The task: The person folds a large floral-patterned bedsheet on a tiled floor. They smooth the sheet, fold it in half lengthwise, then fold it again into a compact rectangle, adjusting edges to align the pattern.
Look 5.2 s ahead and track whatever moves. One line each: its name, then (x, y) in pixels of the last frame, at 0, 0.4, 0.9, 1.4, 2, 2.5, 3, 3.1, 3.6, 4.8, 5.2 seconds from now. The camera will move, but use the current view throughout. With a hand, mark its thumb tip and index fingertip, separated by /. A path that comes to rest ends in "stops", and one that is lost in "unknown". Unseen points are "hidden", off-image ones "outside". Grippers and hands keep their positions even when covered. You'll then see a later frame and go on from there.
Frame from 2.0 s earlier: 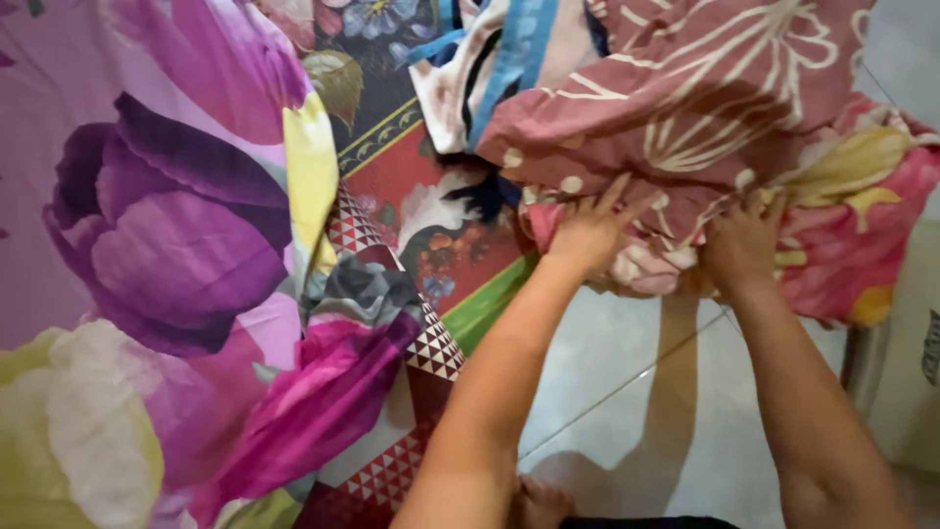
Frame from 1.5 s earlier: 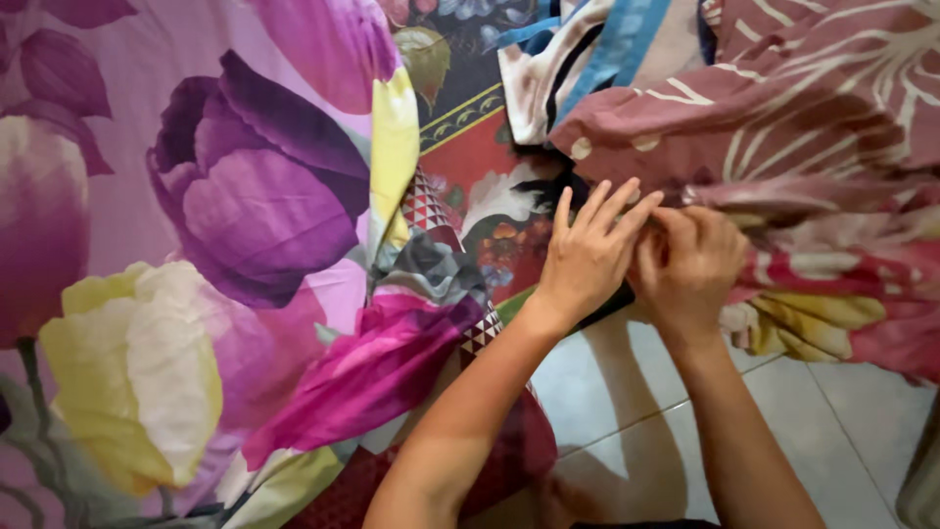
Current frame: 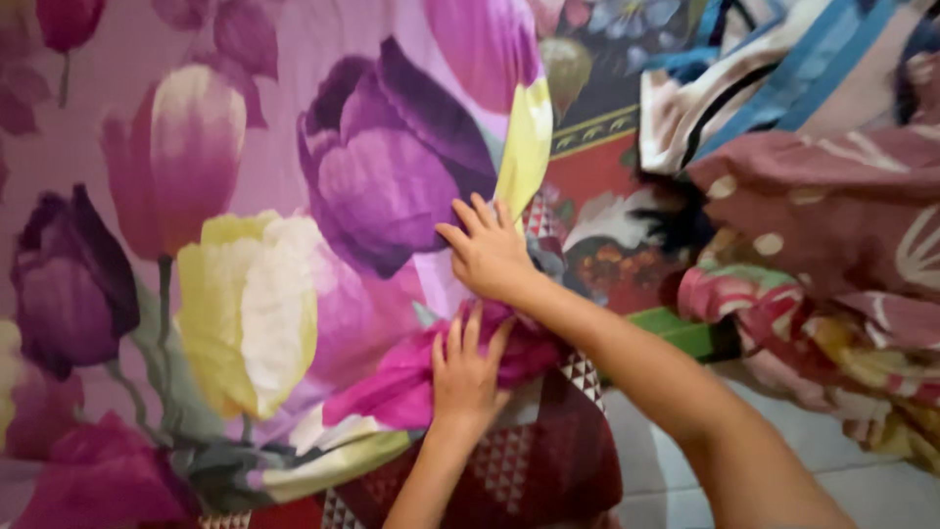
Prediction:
purple tulip-print bedsheet: (257, 250) (231, 271) (255, 277) (257, 291) (258, 294) (303, 281) (324, 281) (330, 283) (317, 276) (299, 325) (275, 343)
left hand: (508, 367)/(496, 315) (396, 343)/(424, 344) (494, 422)/(488, 384) (458, 391)/(476, 387) (448, 399)/(465, 388) (554, 393)/(525, 338) (534, 404)/(539, 375) (523, 381)/(523, 355) (561, 447)/(550, 443) (609, 411)/(603, 397) (567, 428)/(566, 415)
right hand: (453, 247)/(440, 221) (505, 240)/(502, 230) (591, 215)/(570, 223) (542, 262)/(498, 262) (561, 256)/(526, 256) (636, 287)/(634, 264) (657, 327)/(658, 329) (592, 377)/(597, 359) (586, 443)/(587, 419) (413, 199)/(395, 173) (516, 267)/(510, 218)

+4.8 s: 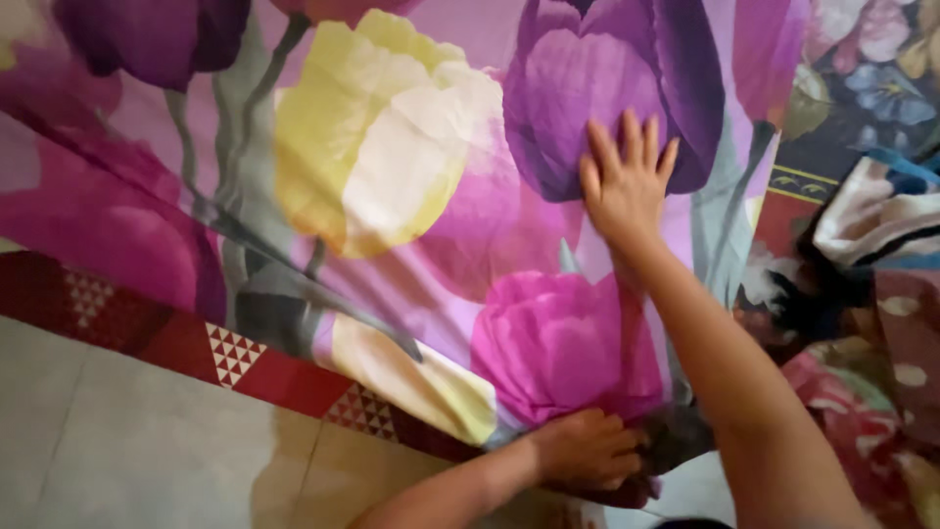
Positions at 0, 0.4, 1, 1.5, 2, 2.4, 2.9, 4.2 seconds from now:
purple tulip-print bedsheet: (411, 191) (377, 178) (435, 162) (429, 170) (425, 185) (416, 245) (379, 247) (322, 264)
left hand: (620, 473)/(623, 458) (582, 467)/(592, 457) (641, 483)/(655, 429) (651, 494)/(656, 468) (648, 503)/(659, 474) (616, 490)/(654, 468) (385, 422)/(381, 410) (350, 438)/(346, 419)
right hand: (586, 167)/(594, 130) (625, 300)/(657, 258) (706, 233)/(700, 248) (685, 243)/(668, 251) (684, 284)/(689, 263) (622, 296)/(629, 264) (480, 409)/(468, 395) (598, 429)/(596, 420)

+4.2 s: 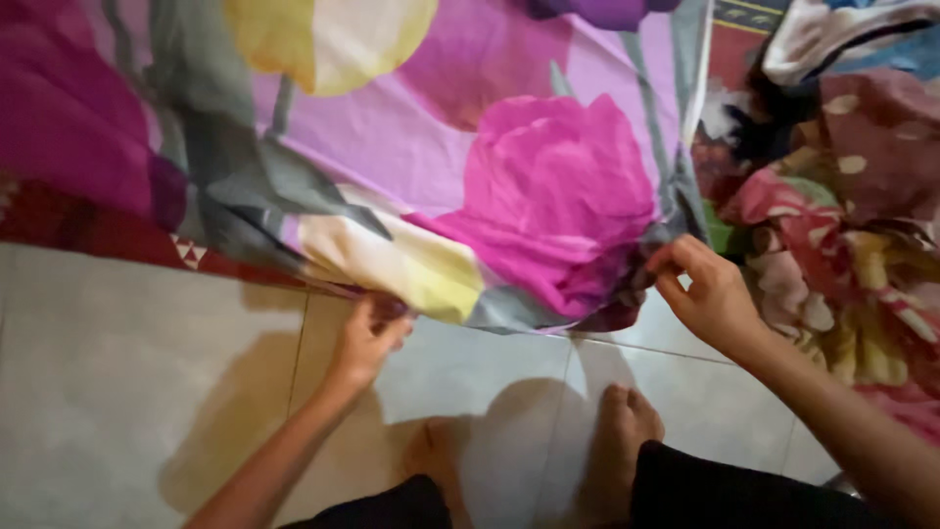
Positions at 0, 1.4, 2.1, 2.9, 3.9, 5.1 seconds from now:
purple tulip-print bedsheet: (367, 140) (481, 196) (478, 180) (510, 109) (440, 177) (431, 222)
red triangle-patterned mattress: (139, 238) (139, 238) (328, 300) (248, 262) (230, 293) (194, 317)
left hand: (408, 317)/(400, 302) (593, 388)/(592, 379) (558, 360)/(591, 346) (541, 339)/(563, 330) (508, 341)/(533, 324) (443, 323)/(463, 299)
right hand: (653, 283)/(651, 275) (658, 364)/(673, 352) (662, 371)/(648, 359) (682, 209)/(656, 195) (594, 253)/(567, 248) (597, 285)/(559, 291)

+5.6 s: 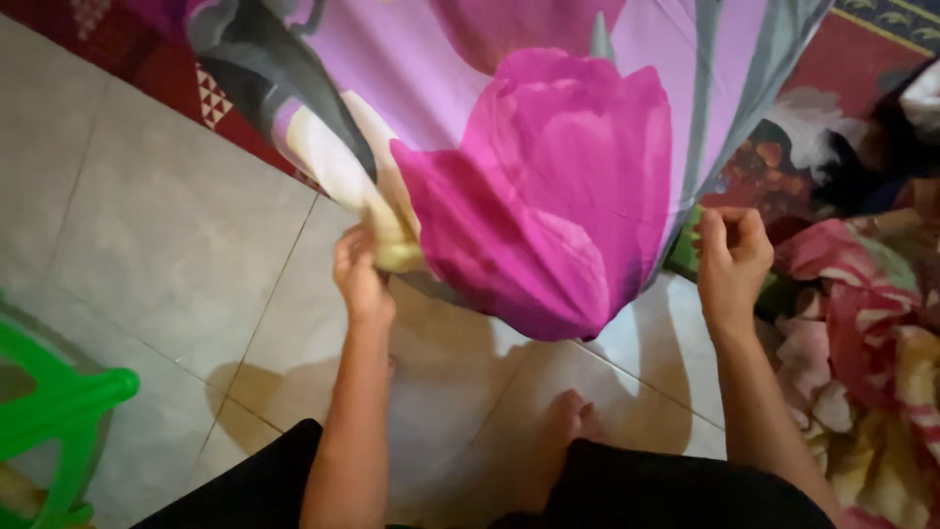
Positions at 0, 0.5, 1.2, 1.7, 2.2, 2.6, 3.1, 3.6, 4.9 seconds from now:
purple tulip-print bedsheet: (499, 132) (486, 48) outside outside outside outside outside outside outside
left hand: (344, 248)/(353, 234) (285, 97)/(299, 92) (94, 3)/(109, 9) outside outside outside outside outside outside
right hand: (706, 221)/(703, 231) (582, 205)/(584, 186) (421, 29)/outside (431, 33)/outside outside outside outside outside outside

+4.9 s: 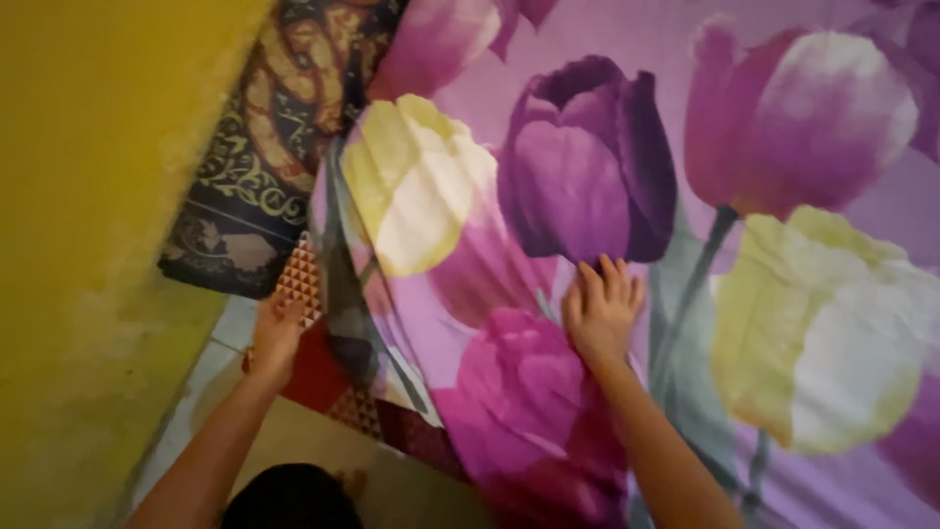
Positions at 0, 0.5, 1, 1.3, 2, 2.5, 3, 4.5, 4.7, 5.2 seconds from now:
purple tulip-print bedsheet: (632, 257) (551, 233) (466, 232) (473, 240) (446, 259) (469, 269) (455, 264) (460, 247) (463, 252) (486, 265)
red triangle-patterned mattress: (311, 360) (311, 360) (311, 360) (311, 360) (311, 360) (311, 360) (340, 369) (335, 296) (345, 299) (359, 304)
left hand: (303, 302)/(297, 297) (348, 270)/(387, 282) (304, 279)/(341, 286) (298, 278)/(342, 282) (307, 282)/(335, 278) (305, 295)/(326, 291) (309, 288)/(322, 283) (315, 325)/(325, 323) (328, 327)/(336, 326) (361, 307)/(381, 301)
right hand: (578, 290)/(588, 267) (536, 305)/(554, 284) (377, 331)/(383, 302) (328, 386)/(337, 330) (327, 370)/(328, 331) (322, 367)/(328, 345) (336, 316)/(346, 297) (296, 397)/(276, 356) (283, 394)/(276, 360) (352, 422)/(347, 406)

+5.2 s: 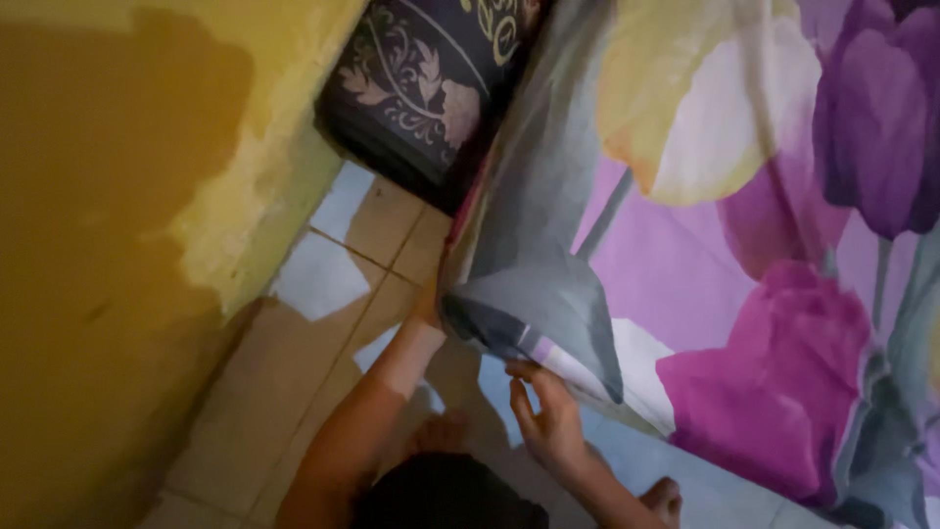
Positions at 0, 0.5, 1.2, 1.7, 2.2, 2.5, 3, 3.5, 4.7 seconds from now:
purple tulip-print bedsheet: (705, 235) (728, 255) (676, 262) (651, 262) (683, 297) (658, 298) (639, 295) (642, 304) (834, 364)
red triangle-patterned mattress: (458, 228) (464, 257) hidden hidden hidden hidden hidden hidden hidden
left hand: (474, 234)/(490, 230) (477, 236)/(496, 233) (459, 254)/(472, 251) (455, 220)/(466, 217) (468, 273)/(473, 271) (471, 273)/(476, 274) (475, 282)/(479, 282) (449, 274)/(448, 272) (622, 485)/(612, 451)
right hand: (511, 380)/(508, 362) (553, 397)/(546, 382) (552, 270)/(564, 234) (579, 381)/(589, 340) (598, 386)/(615, 357) (582, 428)/(569, 418) (670, 365)/(650, 343) (670, 368)/(653, 343) outside

